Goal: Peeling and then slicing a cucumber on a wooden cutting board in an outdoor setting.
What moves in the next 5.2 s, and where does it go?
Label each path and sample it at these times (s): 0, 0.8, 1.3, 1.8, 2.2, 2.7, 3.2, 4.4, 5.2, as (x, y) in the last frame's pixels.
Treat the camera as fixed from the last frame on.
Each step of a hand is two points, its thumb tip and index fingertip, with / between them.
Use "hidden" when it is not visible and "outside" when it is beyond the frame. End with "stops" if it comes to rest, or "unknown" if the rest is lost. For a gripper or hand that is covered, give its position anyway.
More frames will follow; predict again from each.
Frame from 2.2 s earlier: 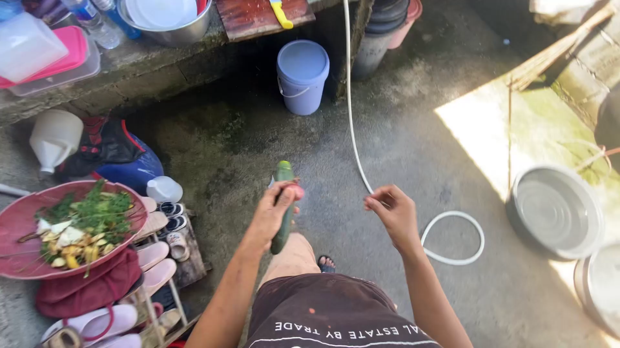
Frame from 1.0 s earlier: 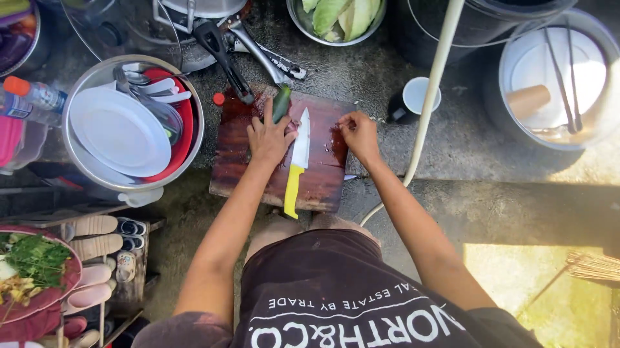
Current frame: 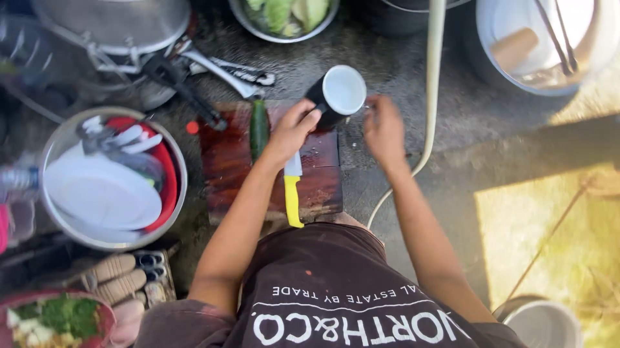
black mug with white inside: (336, 95) (240, 133) outside outside outside outside (234, 171) (218, 159) (218, 159)
left hand: (320, 111)/(319, 116) (240, 151)/(231, 145) outside outside outside outside/(279, 6) (238, 178)/(225, 181) (151, 183)/(143, 184) (148, 178)/(143, 182)
right hand: (369, 113)/(371, 101) (265, 132)/(273, 114) (359, 86)/(355, 88) (430, 38)/(433, 18) (422, 45)/(417, 36) (346, 105)/(340, 98) (253, 157)/(246, 130) (245, 163)/(242, 160) (227, 183)/(220, 182)

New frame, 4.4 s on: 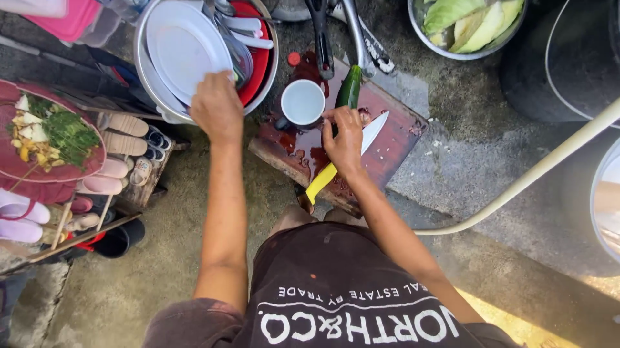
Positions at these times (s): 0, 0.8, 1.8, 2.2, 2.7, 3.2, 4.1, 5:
green cucumber: (347, 98) (348, 103) (348, 103) (348, 103) (348, 103) (348, 103) (348, 103) (381, 175)
small red onion: (363, 117) (363, 117) (363, 117) (363, 117) (363, 117) (363, 117) (369, 119) (378, 120)
yellow-handled knife: (344, 158) (344, 158) (344, 158) (344, 158) (344, 158) (344, 158) (323, 166) (339, 153)
white plate: (188, 50) (184, 58) (155, 50) (143, 30) (164, 29) (189, 42) stops
light blue bowl: hidden hidden (166, 25) (145, 15) outside (462, 164) (464, 159) (464, 159)
left hand: (238, 79)/(232, 75) (243, 73)/(237, 73) (157, 81)/(137, 68) (128, 65)/(115, 61) (135, 56)/(116, 42) (274, 136)/(272, 132) (306, 194)/(317, 165) (326, 171)/(325, 154)
right hand: (326, 121)/(326, 117) (301, 126)/(298, 121) (281, 124)/(278, 118) (174, 43)/(154, 29) outside (438, 179)/(473, 196) (381, 131)/(382, 118) (389, 190)/(407, 199)

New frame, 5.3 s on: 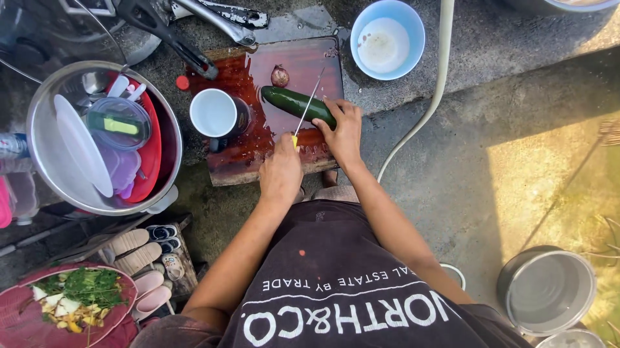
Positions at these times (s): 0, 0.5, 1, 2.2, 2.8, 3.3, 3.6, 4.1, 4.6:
green cucumber: (302, 106) (300, 103) (279, 101) (268, 90) (286, 93) (290, 97) (315, 100) (304, 105) (303, 93)
cucumber half with stem end: hidden hidden (291, 36) (278, 25) stops
black mug with white inside: (217, 114) (217, 114) (217, 114) (248, 103) (222, 113) stops
yellow-handled knife: (301, 124) (301, 112) (289, 138) (253, 146) (253, 146) (257, 143) (258, 141) (274, 130) (272, 115)
left hand: (296, 150)/(286, 136) (297, 135)/(289, 135) (283, 157)/(272, 154) (248, 116)/(222, 80) (214, 134)/(189, 114) (253, 151)/(247, 131) (257, 169)/(249, 154) (273, 149)/(262, 152) (274, 139)/(262, 138)
right hand: (317, 122)/(327, 99) (314, 122)/(321, 98) (291, 51)/(296, 22) (270, 83)/(267, 87) (289, 105)/(286, 80) (297, 113)/(291, 82) (315, 115)/(315, 84) (303, 117)/(310, 97) (304, 106)/(309, 86)

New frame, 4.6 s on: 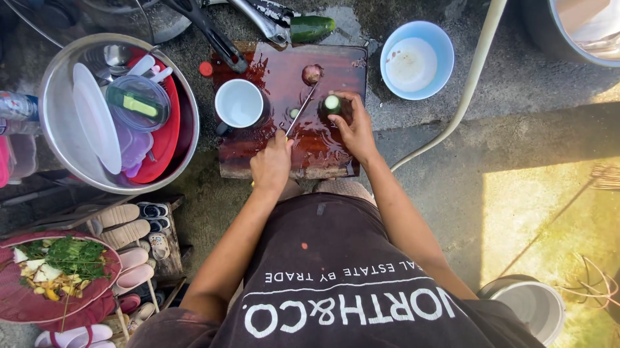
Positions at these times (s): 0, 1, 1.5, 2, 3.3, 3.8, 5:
green cucumber: (332, 106) (334, 111) (351, 110) (345, 112) (303, 122) (303, 122) (113, 266)
yellow-handled knife: (295, 121) (326, 123) (307, 120) (318, 122) (275, 151) (278, 141) (278, 141)
metal spoon: hidden hidden hidden hidden (149, 53) (252, 99) (86, 317)
left hand: (293, 144)/(281, 141) (309, 148)/(308, 140) (304, 143)/(294, 132) (310, 155)/(313, 126) (261, 164)/(266, 146) (257, 94)/(258, 73) (88, 302)/(91, 304)
right hand: (329, 118)/(337, 99) (337, 120)/(343, 116) (354, 120)/(368, 101) (352, 120)/(360, 105) (165, 47)/(153, 42) (307, 140)/(305, 133) (115, 243)/(117, 259)

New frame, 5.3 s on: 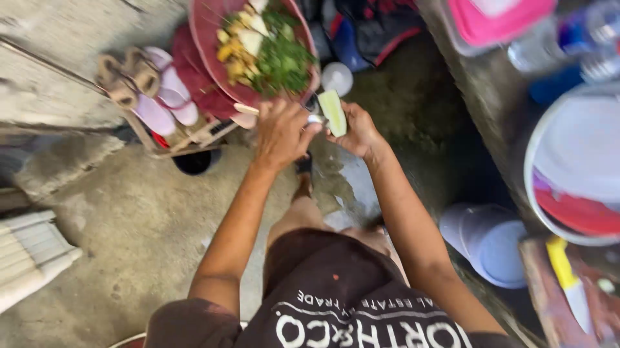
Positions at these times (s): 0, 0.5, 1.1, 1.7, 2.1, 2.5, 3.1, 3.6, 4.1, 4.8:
green cucumber: (332, 113) (274, 51) (281, 50) (294, 56) (408, 139) (594, 337) (616, 327) stops
lengthwise-cut cucumber piece: outside outside outside outside outside outside outside (533, 250) (314, 97) (273, 63)
metal spoon: (286, 115) (231, 30) (230, 27) (228, 18) (335, 102) (519, 258) (528, 246) (539, 232) (282, 102) (222, 44)
left hand: (321, 126)/(310, 120) (262, 46)/(258, 44) (252, 30)/(248, 37) (237, 30)/(233, 4) (351, 89)/(356, 99) (536, 258)/(505, 259) (603, 302)/(559, 296) (544, 239)/(545, 222) (298, 106)/(292, 85) (257, 46)/(258, 28)
right hand: (343, 103)/(326, 104) (276, 39)/(266, 46) (282, 38)/(272, 47) (299, 42)/(287, 52) (427, 133)/(410, 130) outside outside (552, 275)/(544, 239) (322, 83)/(302, 88) (273, 39)/(268, 43)

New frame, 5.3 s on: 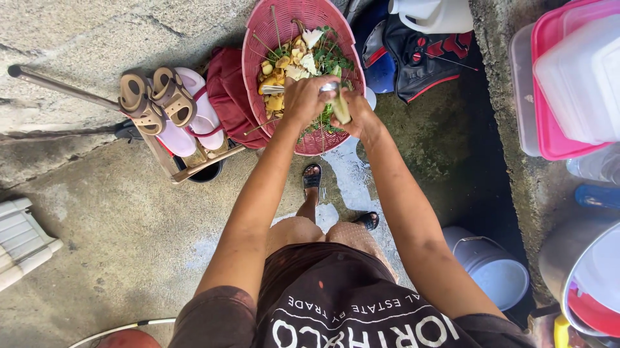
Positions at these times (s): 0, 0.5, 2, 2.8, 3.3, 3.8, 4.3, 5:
lengthwise-cut cucumber piece: (340, 105) (338, 105) outside outside outside stops
yellow-handled knife: (562, 333) (562, 333) (562, 333) (562, 333) (562, 333) outside outside outside
metal spoon: (300, 88) (296, 89) (496, 252) outside outside outside stops
left hand: (334, 93)/(339, 82) (331, 98)/(335, 90) (495, 257)/(504, 250) outside outside outside outside outside
right hand: (346, 89)/(333, 94) (342, 86)/(334, 91) (510, 296)/(506, 282) outside outside outside outside outside

